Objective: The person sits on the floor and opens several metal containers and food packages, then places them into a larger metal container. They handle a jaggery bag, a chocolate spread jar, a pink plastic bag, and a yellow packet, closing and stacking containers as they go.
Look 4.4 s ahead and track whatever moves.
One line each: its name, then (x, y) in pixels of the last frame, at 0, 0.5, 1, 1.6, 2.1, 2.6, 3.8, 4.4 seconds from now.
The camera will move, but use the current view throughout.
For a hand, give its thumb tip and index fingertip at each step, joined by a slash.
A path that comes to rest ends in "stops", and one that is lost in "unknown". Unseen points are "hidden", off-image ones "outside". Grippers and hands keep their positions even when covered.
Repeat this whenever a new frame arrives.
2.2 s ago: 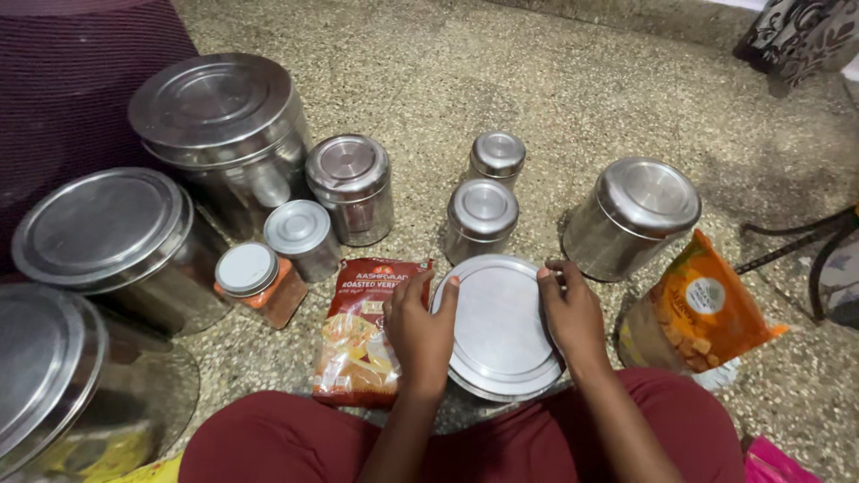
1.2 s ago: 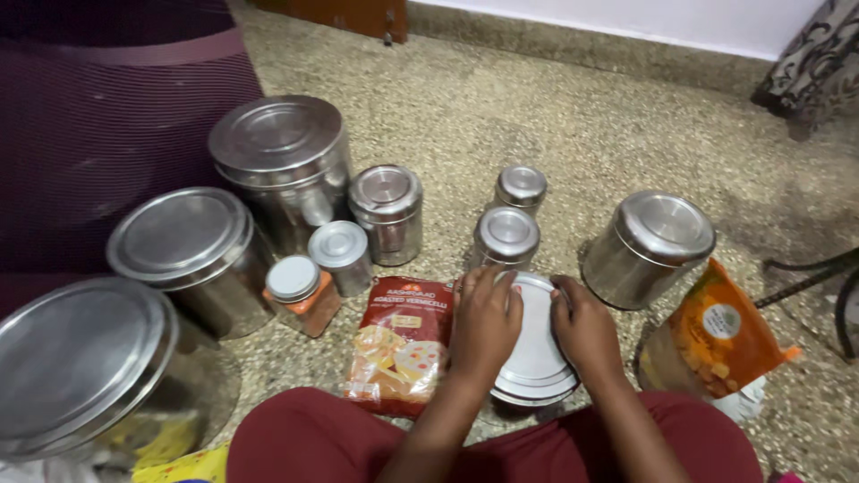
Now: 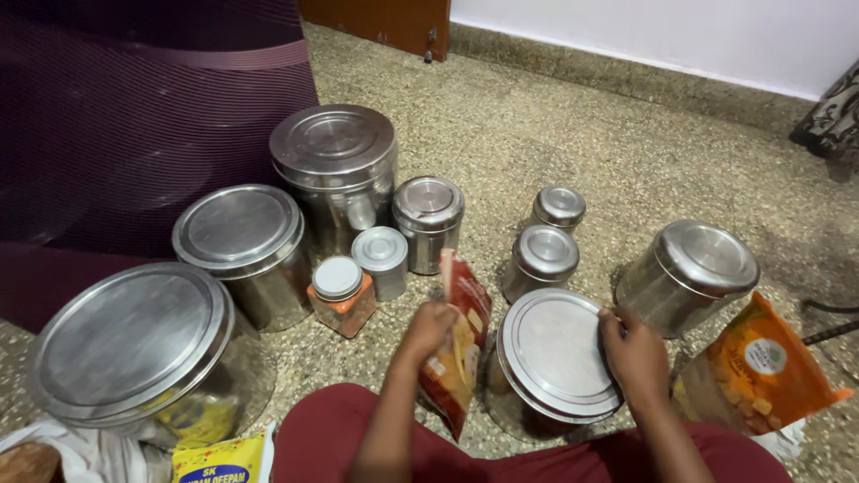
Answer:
medium steel canister with flat lid: (553, 368) (554, 369) (495, 325) (434, 277) (440, 281) stops
red vermicelli packet: (459, 342) (403, 314) (333, 297) (334, 294) (386, 330) (549, 374) (527, 374) (523, 375)
left hand: (453, 314)/(454, 327) (371, 276)/(384, 273) (311, 270)/(324, 273) (323, 272)/(340, 277) (363, 299)/(381, 300) (544, 323)/(540, 338) (520, 433)/(537, 380) (513, 423)/(533, 377)
right hand: (605, 311)/(612, 310) (613, 338)/(596, 361) (548, 293)/(536, 316) (480, 246)/(486, 263) (524, 282)/(498, 299) (614, 350)/(581, 349) (557, 379)/(586, 358) (561, 384)/(590, 372)

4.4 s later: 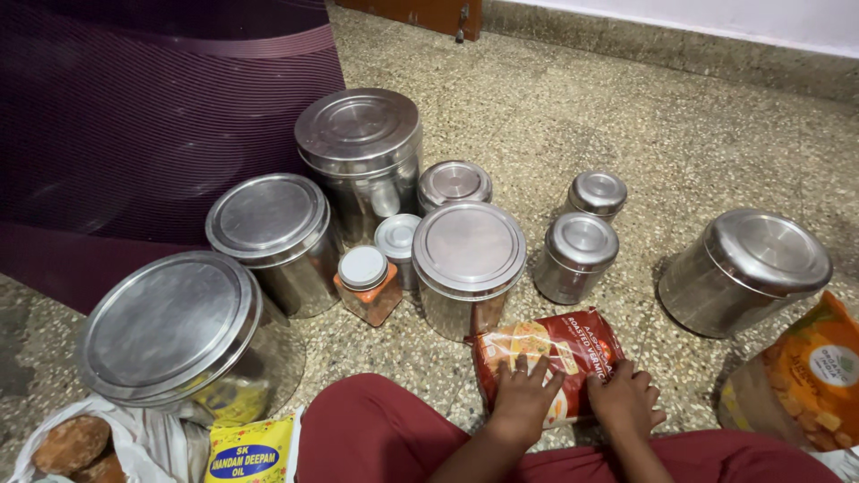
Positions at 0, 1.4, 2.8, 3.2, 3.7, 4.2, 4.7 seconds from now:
red vermicelli packet: (550, 366) (548, 365) (548, 365) (548, 365) (552, 372) (540, 380) (542, 378)
left hand: (538, 415)/(560, 369) (382, 270)/(373, 254) (377, 263)/(372, 252) (382, 271)/(381, 259) (453, 298)/(458, 292) (526, 354)/(531, 342) (525, 349)/(530, 336)
right hand: (591, 377)/(624, 366) (450, 396)/(439, 349) (502, 347)/(489, 330) (561, 310)/(528, 302) (589, 362)/(632, 335) (572, 376)/(612, 364) (582, 362)/(625, 362)

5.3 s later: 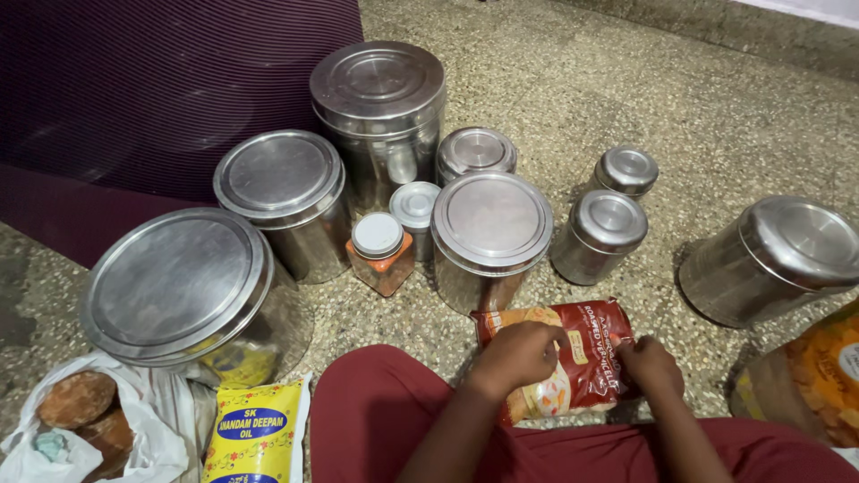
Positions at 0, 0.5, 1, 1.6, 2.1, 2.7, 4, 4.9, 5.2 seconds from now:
red vermicelli packet: (560, 360) (592, 362) (595, 359) (599, 359) (599, 375) (624, 296) (624, 289) stops
small steel canister: (596, 243) (596, 243) (596, 243) (600, 244) (734, 299) (781, 313) (567, 409) (576, 406) (577, 401)
small round steel lid: (609, 219) (609, 219) (609, 219) (637, 219) (801, 298) outside (584, 406) (565, 446) (540, 449)
left hand: (552, 354)/(564, 348) (552, 358)/(563, 352) (557, 325)/(571, 314) (544, 330)/(550, 319) (561, 387)/(537, 402) (579, 288)/(578, 294) (560, 327)/(583, 336) (562, 336)/(584, 360) (561, 338)/(582, 362)
right hand: (615, 341)/(633, 360) (679, 342)/(686, 358) (622, 266)/(662, 247) (601, 228)/(662, 199) (734, 306)/outside (787, 339)/outside (574, 324)/(581, 340) (612, 351)/(623, 362) (559, 465)/(575, 466)

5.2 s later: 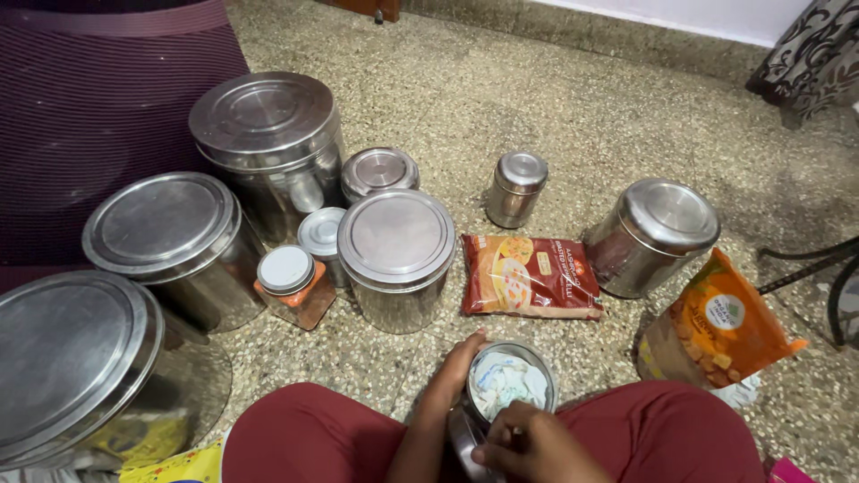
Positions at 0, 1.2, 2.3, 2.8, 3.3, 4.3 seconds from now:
small steel canister: (506, 389) (502, 372) (490, 362) (502, 358) stops
small round steel lid: (468, 445) (573, 345) stops
crumpled white plastic packet: (509, 382) (509, 382) (483, 354) (497, 340) (500, 344) (489, 348)
left hand: (481, 332)/(504, 350) (486, 325)/(485, 317) (446, 298)/(455, 294) (478, 310)/(480, 308) (497, 332)/(491, 311) (478, 315)/(476, 314)
right hand: (486, 456)/(502, 453) (550, 360)/(554, 358) (499, 349)/(488, 330) (516, 338)/(512, 330) (514, 326)/(526, 322) (498, 366)/(500, 352)

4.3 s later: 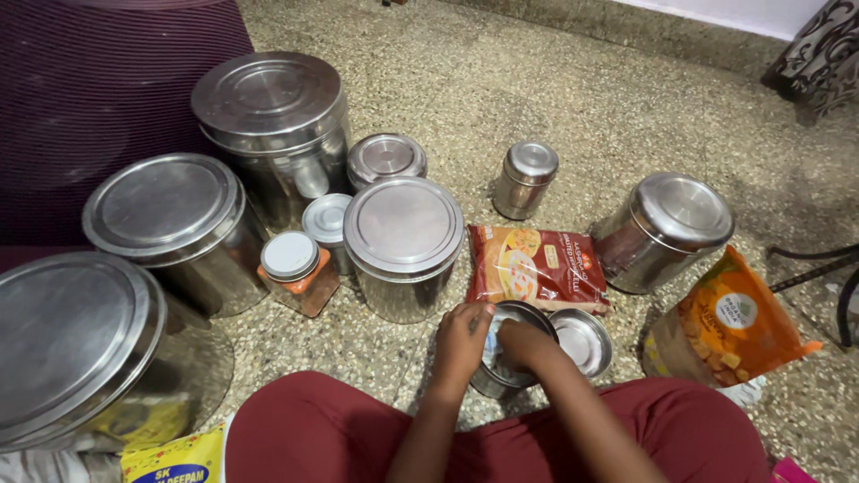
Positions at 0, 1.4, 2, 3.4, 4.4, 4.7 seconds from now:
small round steel lid: (578, 342) (584, 343) (604, 313) (521, 337) (507, 342) (509, 334)
left hand: (489, 310)/(486, 309) (486, 313)/(488, 312) (476, 300)/(489, 299) (486, 305)/(487, 303) (483, 313)/(480, 311) (467, 313)/(464, 304)
right hand: (505, 361)/(508, 347) (552, 355)/(560, 351) (606, 315)/(609, 319) (550, 327)/(561, 335) (469, 366)/(502, 298) (477, 376)/(507, 294)

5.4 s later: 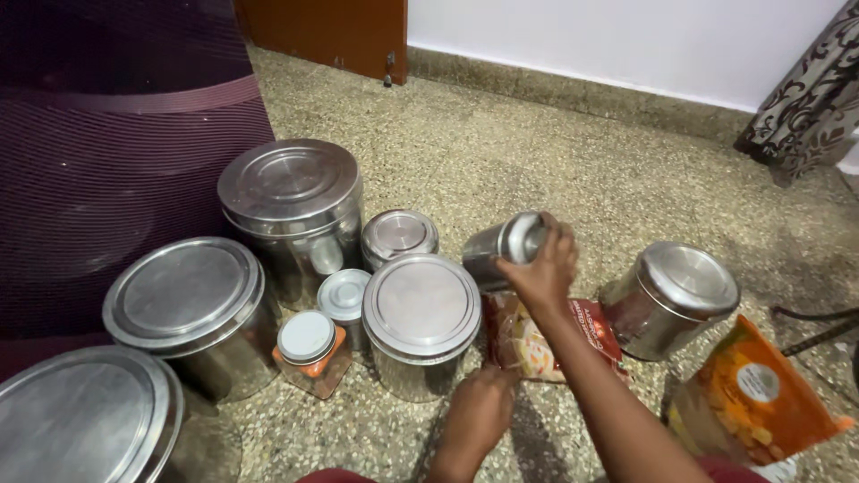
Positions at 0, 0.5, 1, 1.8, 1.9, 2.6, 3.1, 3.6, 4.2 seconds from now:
small steel canister: (499, 256) (470, 262) (463, 266) stops
small steel canister: (529, 259) (529, 259) (525, 253) (551, 371) (554, 409) (536, 430) (531, 428) (520, 420) (519, 440)
small round steel lid: (528, 239) (471, 248) stops
small round steel lid: (536, 237) (536, 237) (532, 227) (598, 338) (593, 376) (600, 438) (592, 433) (592, 425) (617, 395)
left hand: (505, 393)/(511, 382) (509, 418)/(515, 406) (524, 423)/(525, 413) (494, 390)/(497, 387) (500, 392)/(498, 388) (506, 414)/(506, 376) (497, 411)/(507, 379) (488, 403)/(493, 378) (463, 388)/(505, 393)
right hand: (493, 264)/(547, 211) (443, 273)/(469, 228) (507, 250)/(534, 212) (571, 372)/(595, 306) (573, 409)/(593, 340) (583, 456)/(591, 383) (566, 452)/(591, 383) (566, 441)/(597, 369) (659, 378)/(605, 370)

